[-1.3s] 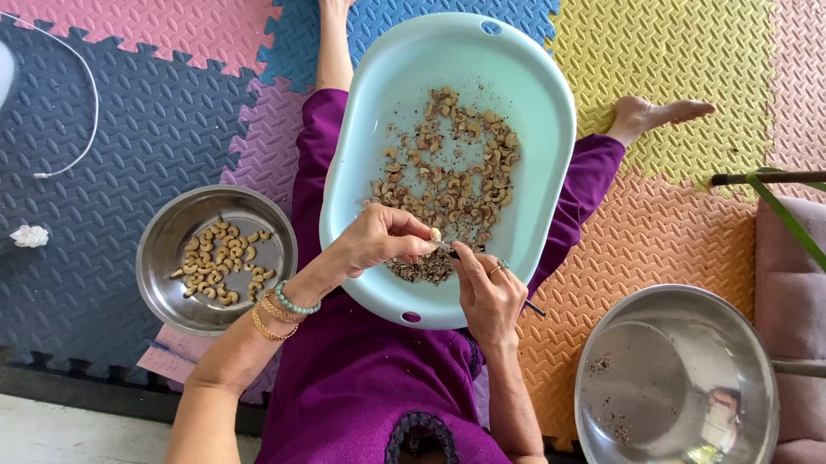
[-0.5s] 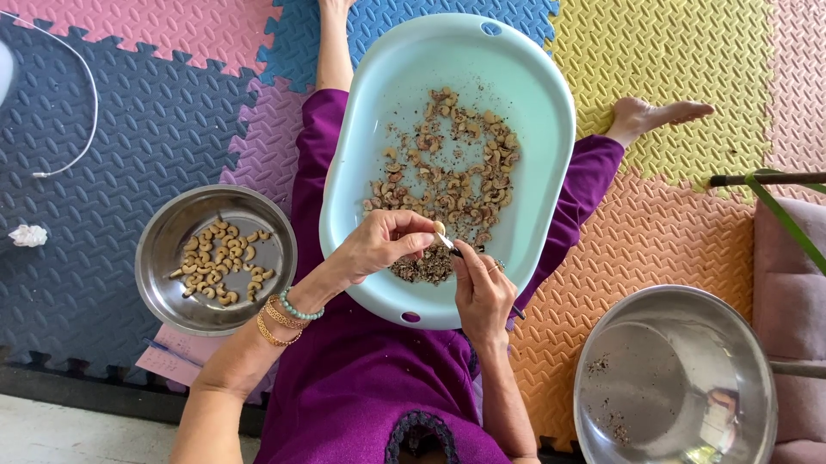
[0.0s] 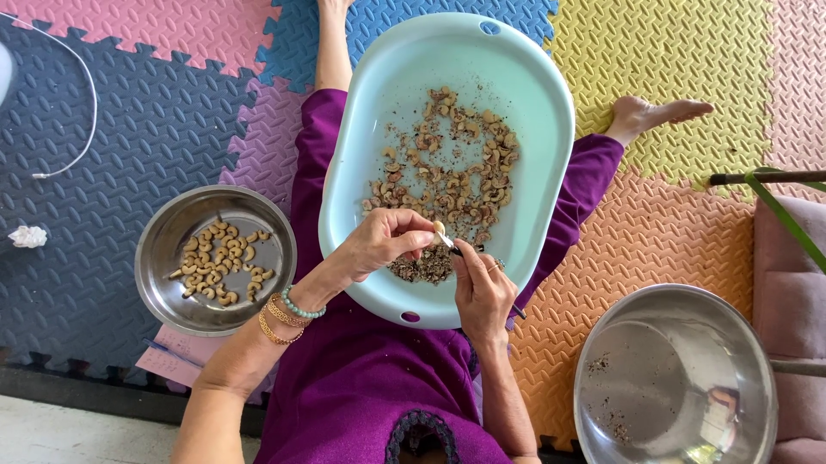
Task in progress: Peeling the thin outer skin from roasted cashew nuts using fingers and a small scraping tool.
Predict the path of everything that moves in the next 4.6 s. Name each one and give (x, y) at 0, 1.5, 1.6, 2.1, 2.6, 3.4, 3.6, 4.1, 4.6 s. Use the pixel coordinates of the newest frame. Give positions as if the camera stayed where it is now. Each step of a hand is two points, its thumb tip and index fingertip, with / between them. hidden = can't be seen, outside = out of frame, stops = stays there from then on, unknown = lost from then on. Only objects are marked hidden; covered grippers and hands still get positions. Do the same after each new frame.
cashew nut: (439, 229) (443, 233) (445, 233) (444, 227) (451, 236) (447, 244) stops
left hand: (432, 238)/(439, 233) (432, 233)/(445, 234) (432, 231)/(448, 233) (436, 232)/(450, 225) (438, 237)/(456, 228) (437, 239)/(451, 239) (431, 232)/(443, 232) stops

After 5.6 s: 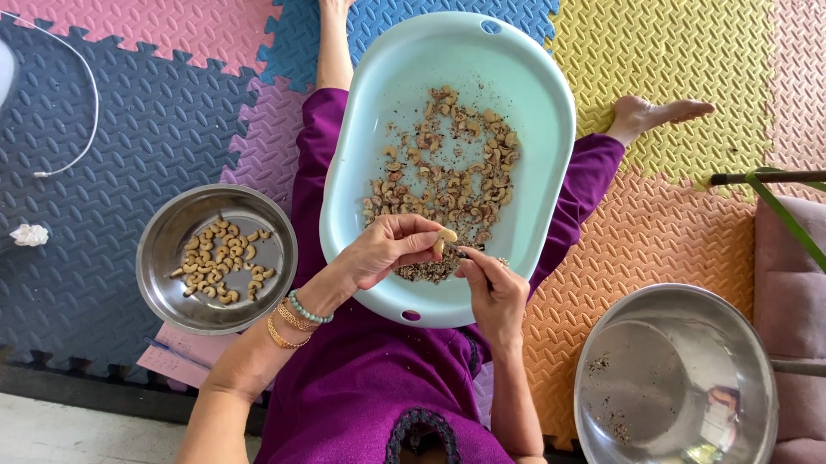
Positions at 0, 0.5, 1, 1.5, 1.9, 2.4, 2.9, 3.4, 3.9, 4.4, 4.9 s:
small black-handled scraping knife: (462, 255) (457, 250) (472, 250) (492, 251) (494, 251) (498, 248) (501, 238) (495, 239) (471, 248) stops
cashew nut: hidden hidden hidden hidden hidden hidden (483, 213) (466, 240) (452, 233) stops
left hand: (434, 235)/(443, 231) (436, 232)/(445, 227) (432, 230)/(441, 225) (259, 249)/(257, 228) (432, 187)/(434, 178) (469, 130)/(476, 124) (478, 216)/(484, 208) (460, 247)/(470, 235) (438, 234)/(453, 226) stops
right hand: (466, 261)/(459, 249) (463, 256)/(464, 242) (470, 253)/(472, 244) (490, 255)/(491, 247) (493, 257)/(494, 247) (499, 256)/(499, 247) (482, 236)/(496, 220) (474, 240)/(474, 238) (478, 256)/(468, 247) stops

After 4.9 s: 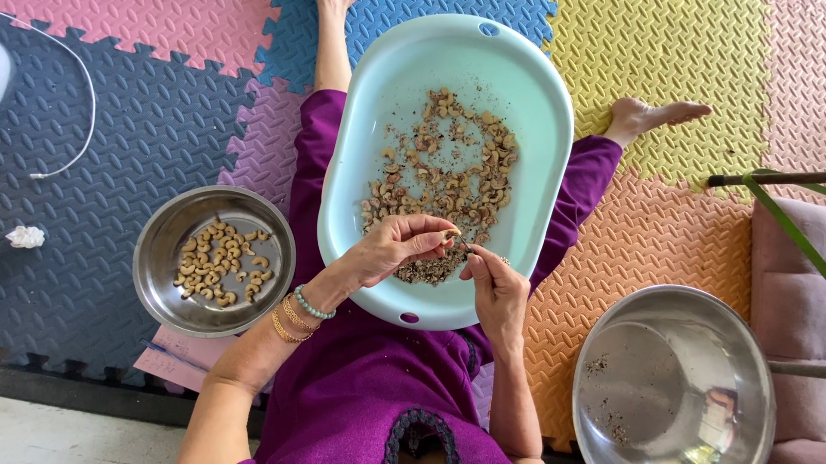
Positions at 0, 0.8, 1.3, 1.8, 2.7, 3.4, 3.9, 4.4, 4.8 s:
right hand: (474, 256)/(464, 247) (472, 252)/(458, 249) (469, 247)/(448, 253) (467, 255)/(457, 246) (466, 255)/(465, 244) (467, 258)/(461, 247) (464, 256)/(461, 245) (473, 255)/(467, 244) (475, 255)/(468, 244)

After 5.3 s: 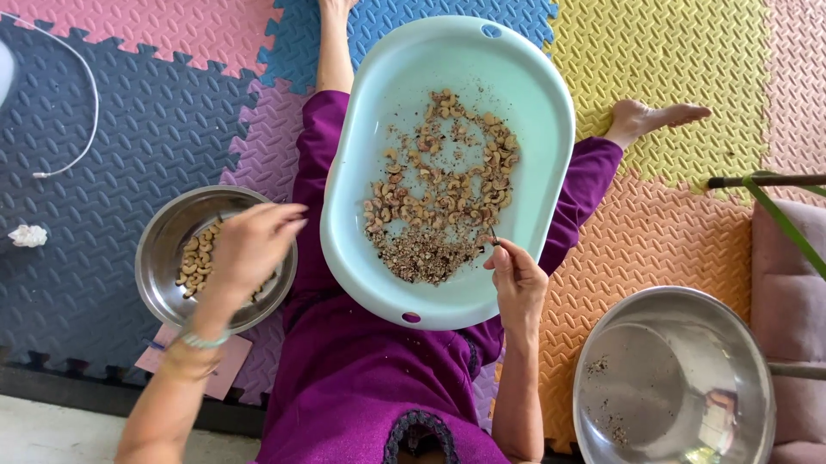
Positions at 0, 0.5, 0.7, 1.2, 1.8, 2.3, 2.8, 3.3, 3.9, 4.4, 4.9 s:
small black-handled scraping knife: (496, 242) (492, 244) (488, 244) (482, 246) (482, 251) (465, 259) stops
left hand: (302, 223)/(307, 210) (417, 202)/(426, 191) (441, 206)/(446, 197) (457, 239)/(459, 235) (455, 260)/(462, 239) (443, 249)/(449, 231) stops
right hand: (500, 250)/(493, 240) (496, 253)/(490, 245) (491, 252)/(486, 245) (468, 248)/(472, 238) (466, 252)/(469, 241) (469, 267)/(463, 254) (469, 266)/(462, 254) (469, 267)/(462, 257) (468, 265)/(463, 253) (468, 258)/(468, 244) (463, 263)/(457, 255)

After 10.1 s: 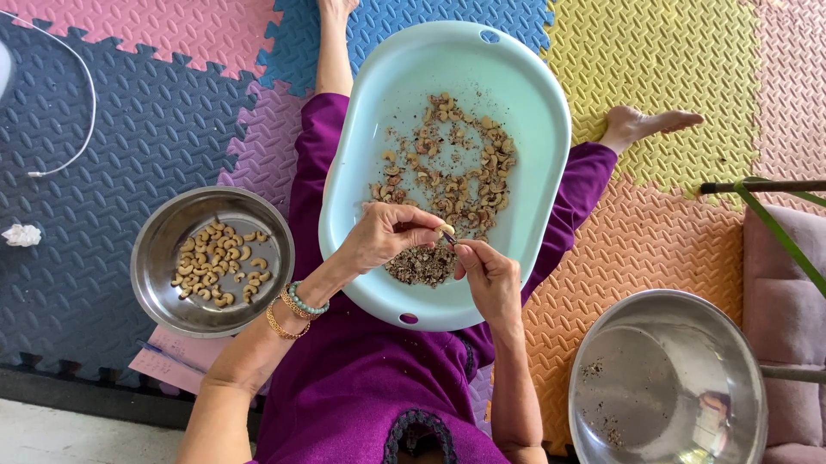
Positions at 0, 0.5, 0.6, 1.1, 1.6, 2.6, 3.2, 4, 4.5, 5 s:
right hand: (461, 247)/(450, 249) (463, 251)/(457, 239) (463, 253)/(457, 240) (457, 256)/(455, 244) (461, 249)/(463, 236) (454, 254)/(453, 245) (464, 253)/(458, 244) (468, 255)/(460, 246) (465, 254)/(456, 247) (461, 257)/(451, 252)

